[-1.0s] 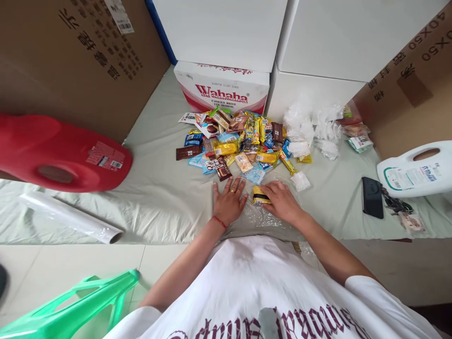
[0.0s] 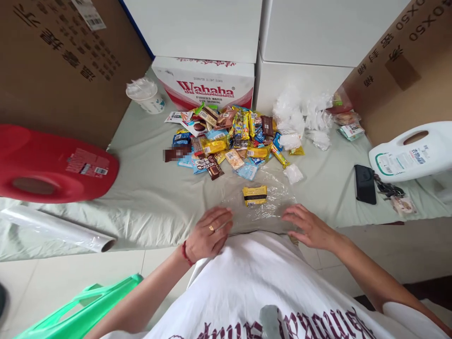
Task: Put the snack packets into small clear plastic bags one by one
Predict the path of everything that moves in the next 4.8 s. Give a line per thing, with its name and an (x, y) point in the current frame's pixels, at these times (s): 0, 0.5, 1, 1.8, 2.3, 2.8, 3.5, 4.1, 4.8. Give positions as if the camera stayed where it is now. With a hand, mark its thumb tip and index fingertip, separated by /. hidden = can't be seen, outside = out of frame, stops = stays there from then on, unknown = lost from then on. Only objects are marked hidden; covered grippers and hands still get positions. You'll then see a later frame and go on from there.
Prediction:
yellow snack packet with black stripe: (255, 195) (255, 195) (255, 195) (255, 193) (249, 194) (248, 195) (255, 192) (248, 193) (244, 195)
yellow cookie packet: (255, 193) (255, 193) (255, 193) (255, 191) (248, 192) (247, 193) (255, 190) (248, 191) (244, 194)
clear plastic bag: (258, 202) (256, 200) (254, 190) (252, 189) (251, 194) (248, 197) (261, 189) (268, 195) (247, 194)
left hand: (226, 229)/(235, 223) (220, 213)/(224, 214) (203, 173)/(203, 172) (252, 199)/(257, 195) (226, 194)/(231, 200) unknown
right hand: (288, 231)/(279, 220) (291, 211)/(287, 214) (288, 177)/(285, 172) (263, 185)/(259, 188) (263, 202)/(246, 202) (257, 204)/(245, 204) (266, 199)/(255, 200) (294, 204)/(288, 210) (252, 185)/(255, 189)

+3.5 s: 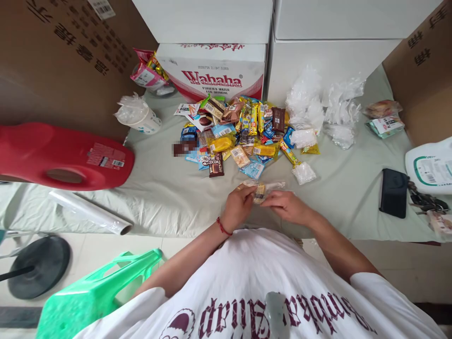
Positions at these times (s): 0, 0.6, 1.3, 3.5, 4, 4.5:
yellow snack packet with black stripe: (259, 193) (253, 193) (249, 195) hidden (380, 108) (380, 108)
yellow cookie packet: (259, 191) (253, 191) (249, 193) hidden (381, 108) (381, 108)
clear plastic bag: (266, 191) (273, 197) (251, 194) hidden (380, 108) (380, 108)
clear plastic bowl: (161, 84) (161, 84) (161, 84) (161, 84) (158, 88) (177, 110)
left hand: (254, 193)/(260, 190) (256, 197)/(260, 193) (255, 209)/(260, 207) (161, 100)/(161, 89) (168, 94)/(173, 91) (170, 117)/(174, 115)
right hand: (270, 203)/(258, 203) (300, 211)/(293, 217) (256, 187)/(259, 190) unknown

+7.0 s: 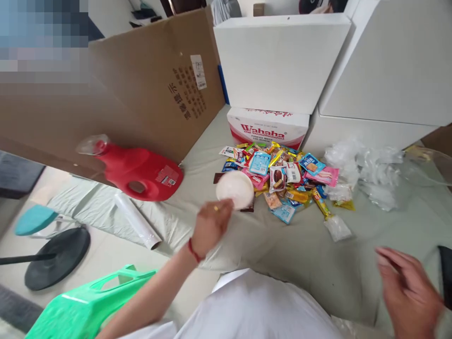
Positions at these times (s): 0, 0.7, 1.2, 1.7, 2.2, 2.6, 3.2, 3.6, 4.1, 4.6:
white paper cup with blue print: (234, 191) (284, 239) (368, 249) (368, 249) (390, 261) (411, 216) (433, 170) stops
wad of crumpled plastic bags: (234, 188) (270, 236) (322, 211) (372, 187) stops
clear plastic bag: (340, 192) (340, 192) (340, 192) (340, 192) (340, 192) (340, 192) (340, 192) (303, 238) (302, 242) (291, 243)
left hand: (229, 208)/(234, 206) (261, 251)/(263, 239) (266, 244)/(274, 240) (267, 246)/(274, 245) (286, 245)/(293, 248) (261, 253)/(267, 252) (275, 238)/(281, 240) (298, 236)/(292, 220) (302, 237)/(299, 237) (294, 231)/(287, 235)
right hand: (363, 257)/(362, 241) (273, 237)/(271, 236) unknown

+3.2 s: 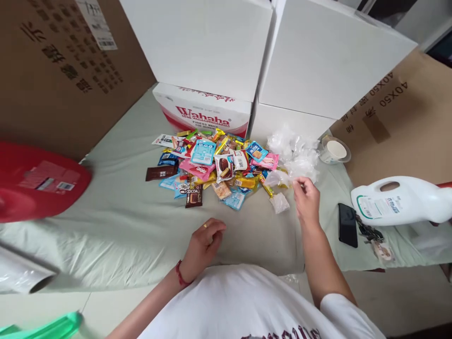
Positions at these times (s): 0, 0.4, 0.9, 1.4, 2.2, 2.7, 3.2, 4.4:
clear plastic bag: (278, 178) (252, 223) (250, 227) (242, 231) (232, 228) (232, 224) (231, 226) (287, 250)
left hand: (221, 230)/(228, 230) (242, 222)/(239, 208) (243, 222)/(243, 222) (239, 218)/(234, 224) unknown
right hand: (289, 181)/(288, 182) (256, 228)/(260, 231) (265, 229)/(265, 229) (250, 224)/(249, 219) (231, 239)/(233, 237) (229, 244)/(232, 237) (251, 247)/(250, 236) (318, 238)/(317, 239)

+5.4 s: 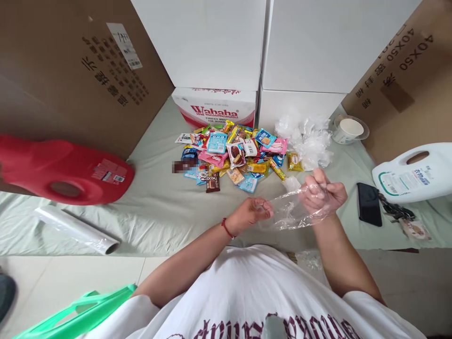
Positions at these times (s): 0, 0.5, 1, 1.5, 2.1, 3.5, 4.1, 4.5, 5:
clear plastic bag: (293, 209) (262, 185) (256, 207) (256, 211) (274, 212) (258, 221) (250, 220) (243, 220) (250, 217)
pink snack packet: (277, 146) (277, 146) (277, 146) (277, 146) (272, 146) (259, 205) (250, 201) stops
pink snack packet: (213, 158) (213, 158) (213, 158) (213, 158) (213, 158) (213, 158) (213, 158) (202, 151) (252, 198)
left hand: (274, 209)/(268, 208) (269, 203)/(260, 206) (220, 216)/(212, 211) (264, 250)/(267, 231) (261, 215)/(267, 212) (232, 213)/(234, 200) (229, 213)/(229, 198) (227, 213)/(228, 198) (227, 212)/(224, 195)
right hand: (323, 176)/(317, 182) (273, 192)/(271, 194) (289, 198)/(290, 199) (282, 195)/(285, 198) (280, 149)/(274, 148) (272, 195)/(267, 197) (244, 195)/(242, 195) (214, 156)/(215, 155) (256, 187)/(253, 188)

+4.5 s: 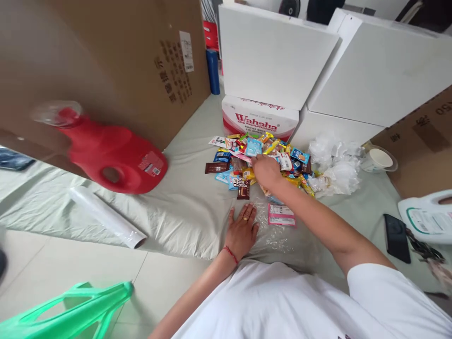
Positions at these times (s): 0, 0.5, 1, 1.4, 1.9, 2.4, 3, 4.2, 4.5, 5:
clear plastic bag: (277, 234) (285, 231) (291, 233) (290, 230) (290, 230) (290, 230) (289, 228) (290, 221) (288, 220) (286, 216)
pink snack packet: (242, 157) (283, 211) (278, 212) (274, 213) (281, 218) (283, 217) stops
left hand: (257, 223)/(258, 207) (257, 222)/(254, 204) (257, 221)/(253, 204) (257, 221)/(254, 204) (252, 223)/(252, 205) (251, 238)/(263, 228) (255, 223)/(276, 220) (278, 250)/(289, 230) (271, 236)/(273, 229) (269, 231)/(267, 219)
right hand: (255, 164)/(253, 163) (292, 201)/(285, 201) (282, 228)/(281, 204) (282, 224)/(278, 203) (286, 232)/(284, 208) (307, 251)/(299, 248) (318, 240)/(308, 239) (306, 211)/(310, 217) (307, 209)/(307, 215) (305, 208)/(304, 212)

